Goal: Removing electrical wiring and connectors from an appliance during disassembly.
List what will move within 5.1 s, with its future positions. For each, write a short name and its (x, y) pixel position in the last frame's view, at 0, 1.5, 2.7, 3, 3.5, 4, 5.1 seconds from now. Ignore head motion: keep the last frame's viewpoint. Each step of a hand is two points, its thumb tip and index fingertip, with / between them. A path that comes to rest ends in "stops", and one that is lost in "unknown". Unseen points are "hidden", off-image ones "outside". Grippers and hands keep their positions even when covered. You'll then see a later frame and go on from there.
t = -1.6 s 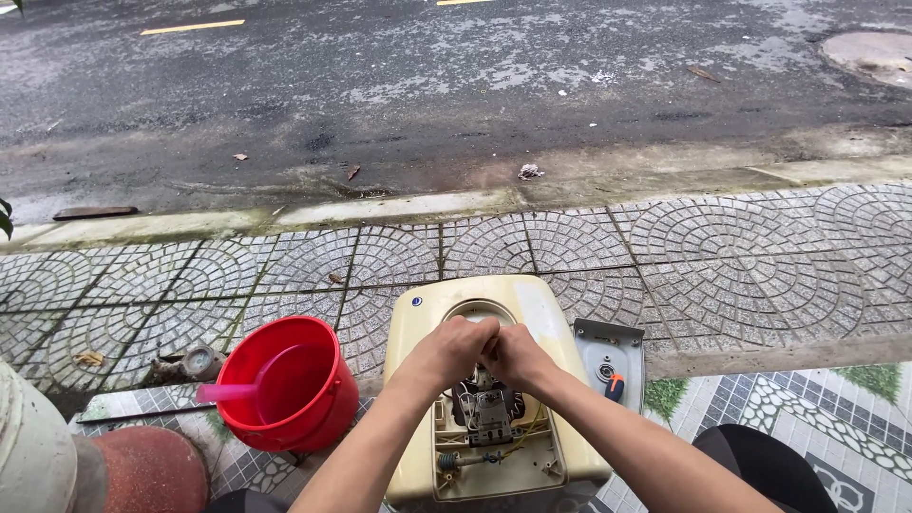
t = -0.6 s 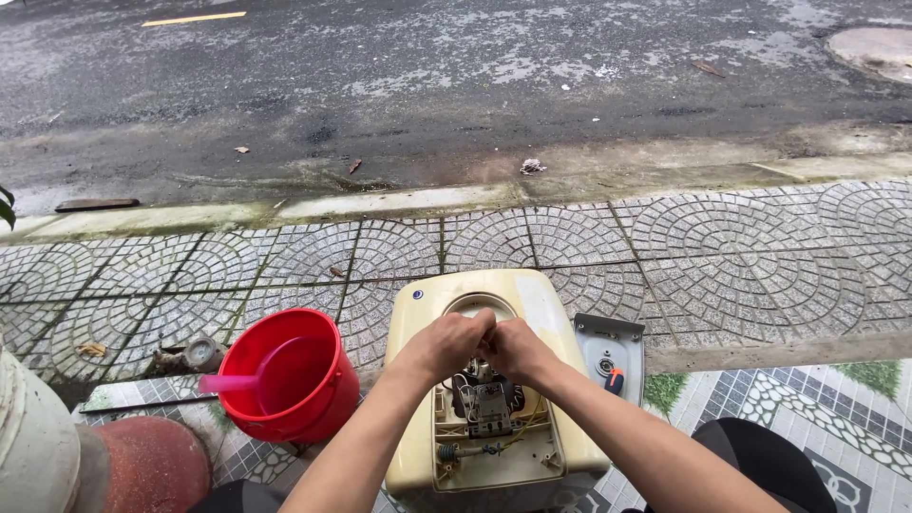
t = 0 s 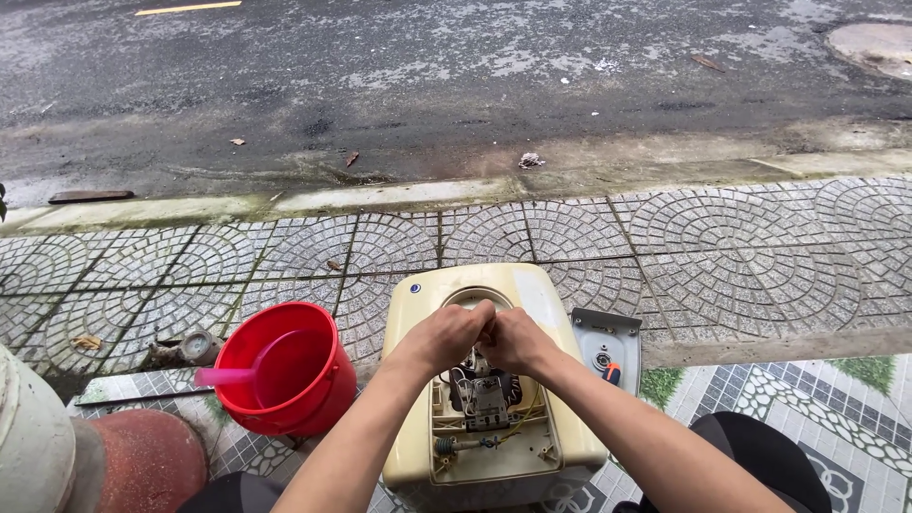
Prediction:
dark wire with connector: hidden (466, 319) hidden hidden (473, 339) hidden hidden
left hand: (475, 337)/(478, 326) (468, 314)/(464, 304) (471, 342)/(482, 330) (472, 340)/(482, 330) (468, 326)/(472, 314) (467, 339)/(477, 325) (478, 333)/(487, 316)

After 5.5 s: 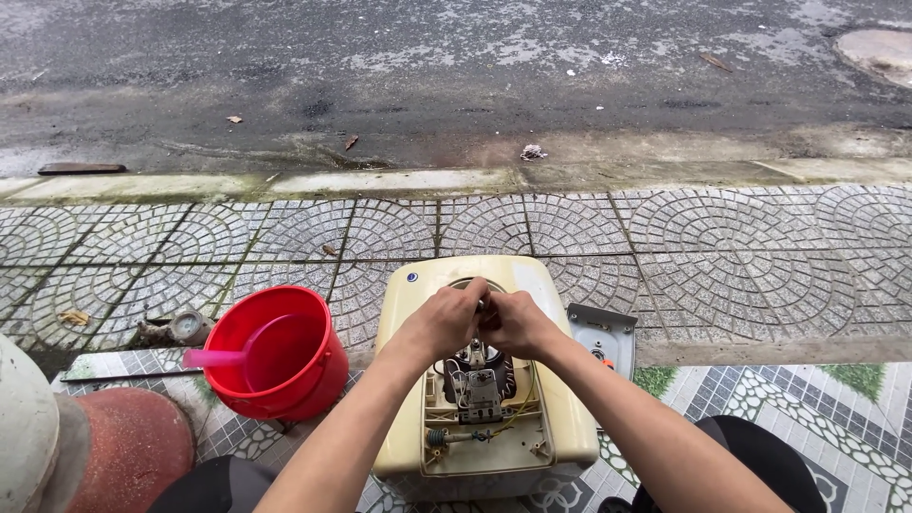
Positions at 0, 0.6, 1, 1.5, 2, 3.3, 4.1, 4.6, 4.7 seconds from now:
dark wire with connector: (477, 309) hidden hidden hidden hidden (477, 307) (482, 315) (471, 293) (463, 294)
left hand: (476, 317)/(479, 303) (464, 330)/(486, 324) (469, 324)/(481, 319) (466, 324)/(482, 317) (467, 324)/(480, 322) (475, 318)/(475, 311) (464, 322)/(472, 317) (477, 300)/(474, 292) (469, 289)/(462, 282)
right hand: (476, 334)/(488, 323) (475, 335)/(478, 324) (477, 337)/(475, 324) (475, 331)/(480, 316) (477, 334)/(473, 321) (475, 329)/(482, 318) (477, 330)/(479, 319) (478, 325)/(476, 306) (484, 332)/(479, 321)

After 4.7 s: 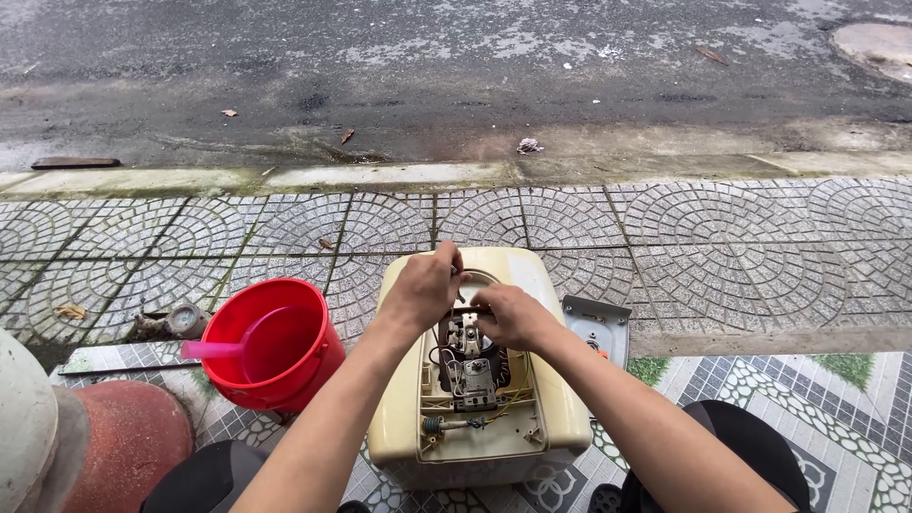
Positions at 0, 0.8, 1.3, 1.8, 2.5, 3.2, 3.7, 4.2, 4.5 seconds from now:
dark wire with connector: (459, 284) (454, 282) (468, 304) (472, 315) (471, 313) (470, 311) (468, 313) (475, 302) hidden
left hand: (465, 279)/(457, 272) (465, 281)/(454, 275) (462, 303)/(463, 303) (460, 313)/(467, 310) (462, 315)/(473, 308) (463, 323)/(468, 310) (464, 324)/(468, 313) (473, 311)/(471, 297) (467, 305)/(471, 298)
right hand: (479, 321)/(475, 310) (479, 333)/(477, 331) (476, 317)/(472, 302) (468, 326)/(480, 321) (473, 324)/(484, 323) (468, 326)/(481, 327) (470, 329)/(482, 328) (477, 319)/(484, 318) (473, 318)/(482, 310)

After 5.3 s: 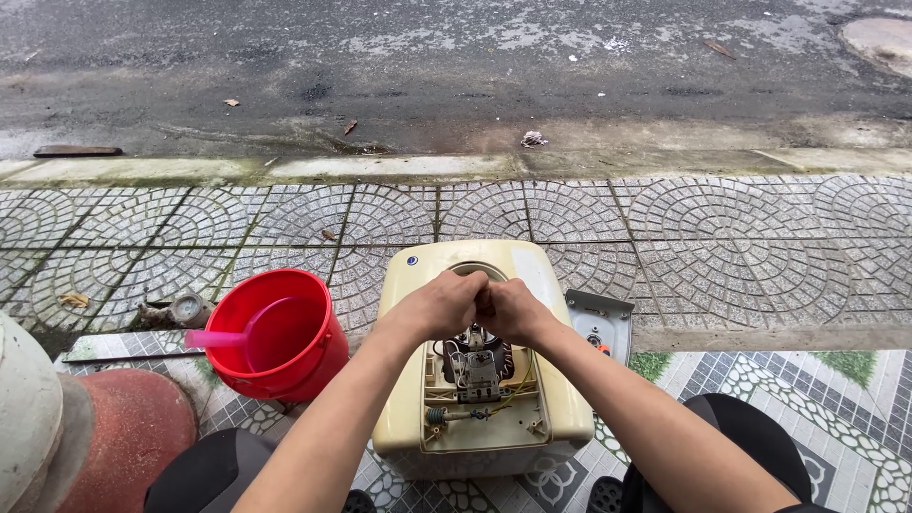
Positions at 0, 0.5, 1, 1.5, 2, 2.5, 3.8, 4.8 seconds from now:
left hand: (469, 306)/(474, 302) (480, 303)/(481, 294) (476, 299)/(481, 291) (469, 310)/(479, 297) (464, 305)/(479, 301) (484, 292)/(483, 284) (480, 298)/(481, 287) (478, 298)/(483, 291)

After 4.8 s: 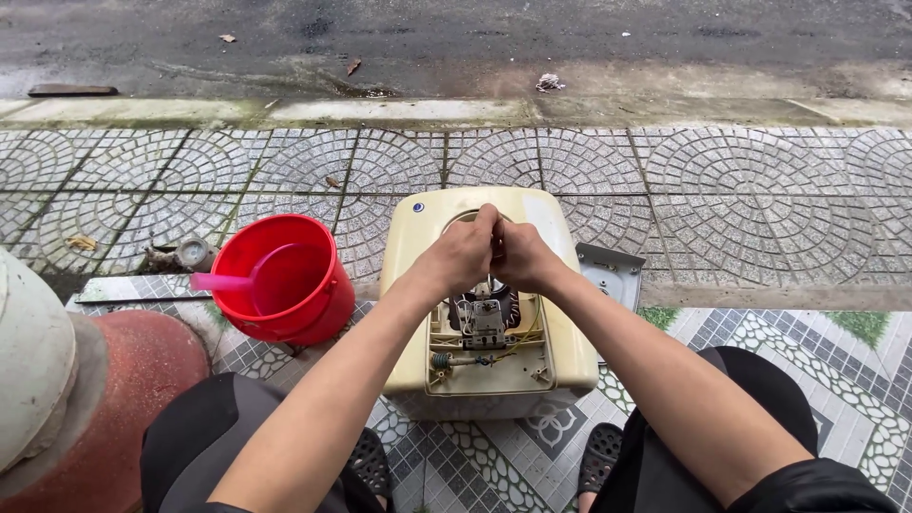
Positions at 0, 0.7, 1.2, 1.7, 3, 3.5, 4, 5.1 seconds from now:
dark wire with connector: hidden hidden hidden hidden hidden hidden (475, 259) (435, 247)
left hand: (487, 243)/(491, 236) (490, 261)/(507, 266) (500, 265)/(523, 269) (489, 264)/(512, 271) (462, 266)/(475, 258) (470, 266)/(478, 273) (466, 254)/(467, 254) (422, 233)/(425, 235)
right hand: (483, 260)/(494, 249) (518, 269)/(517, 256) (514, 278)/(526, 273) (510, 266)/(531, 270) (479, 273)/(492, 278) (483, 268)/(496, 279) (489, 280)/(480, 263) (487, 275)/(486, 277)

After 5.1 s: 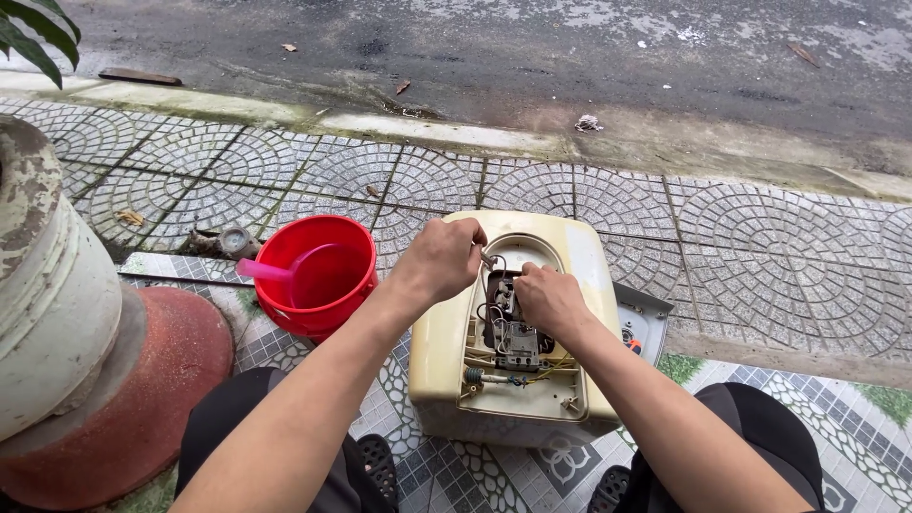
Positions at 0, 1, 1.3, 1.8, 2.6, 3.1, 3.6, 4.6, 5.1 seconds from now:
dark wire with connector: (489, 261) (496, 259) (501, 268) (518, 281) (522, 274) (524, 269) (510, 261) (506, 261) (498, 263)
left hand: (479, 245)/(480, 248) (488, 248)/(491, 250) (497, 262)/(499, 264) (505, 276)/(508, 282) (518, 272)/(519, 284) (520, 261)/(517, 259) (506, 247)/(500, 248) (501, 251)/(498, 252) (493, 254)/(488, 255)

